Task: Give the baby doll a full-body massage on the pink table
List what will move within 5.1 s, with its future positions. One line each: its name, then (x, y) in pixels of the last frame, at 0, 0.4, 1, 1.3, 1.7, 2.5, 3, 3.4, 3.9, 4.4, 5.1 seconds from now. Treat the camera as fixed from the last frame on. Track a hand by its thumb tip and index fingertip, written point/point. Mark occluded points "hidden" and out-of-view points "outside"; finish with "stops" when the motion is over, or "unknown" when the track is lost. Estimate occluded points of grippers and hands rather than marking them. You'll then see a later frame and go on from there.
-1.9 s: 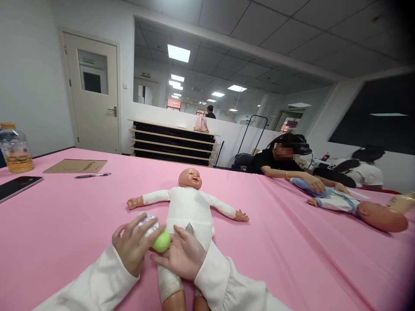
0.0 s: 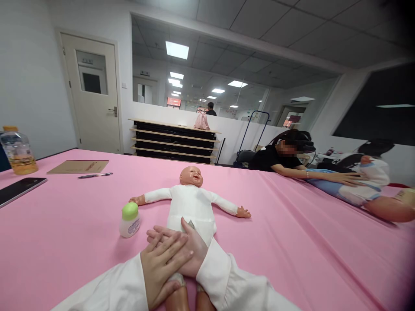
left hand: (182, 276)/(193, 251) (164, 262)/(175, 260) unknown
right hand: (180, 213)/(155, 228) (182, 215)/(157, 226) (177, 224)/(163, 230) (205, 170)/(203, 167) (207, 166)/(206, 165) (196, 171)/(195, 166) stops

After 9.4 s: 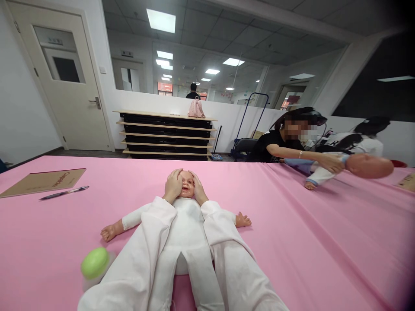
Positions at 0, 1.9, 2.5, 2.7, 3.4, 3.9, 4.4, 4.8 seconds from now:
right hand: (193, 178)/(189, 172) (200, 203)/(199, 198) (201, 191)/(202, 186) (198, 179)/(204, 174) (184, 189)/(190, 174) (187, 185)/(189, 175) (187, 186)/(188, 176) (184, 189)/(187, 176)

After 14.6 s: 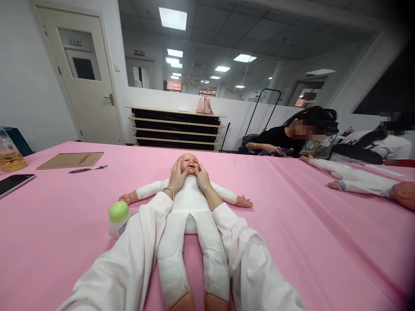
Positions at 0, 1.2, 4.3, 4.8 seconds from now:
left hand: (188, 168)/(182, 158) (172, 209)/(177, 200) unknown
right hand: (194, 167)/(196, 159) (209, 201)/(209, 187) (212, 220)/(202, 210) (212, 220)/(202, 210)

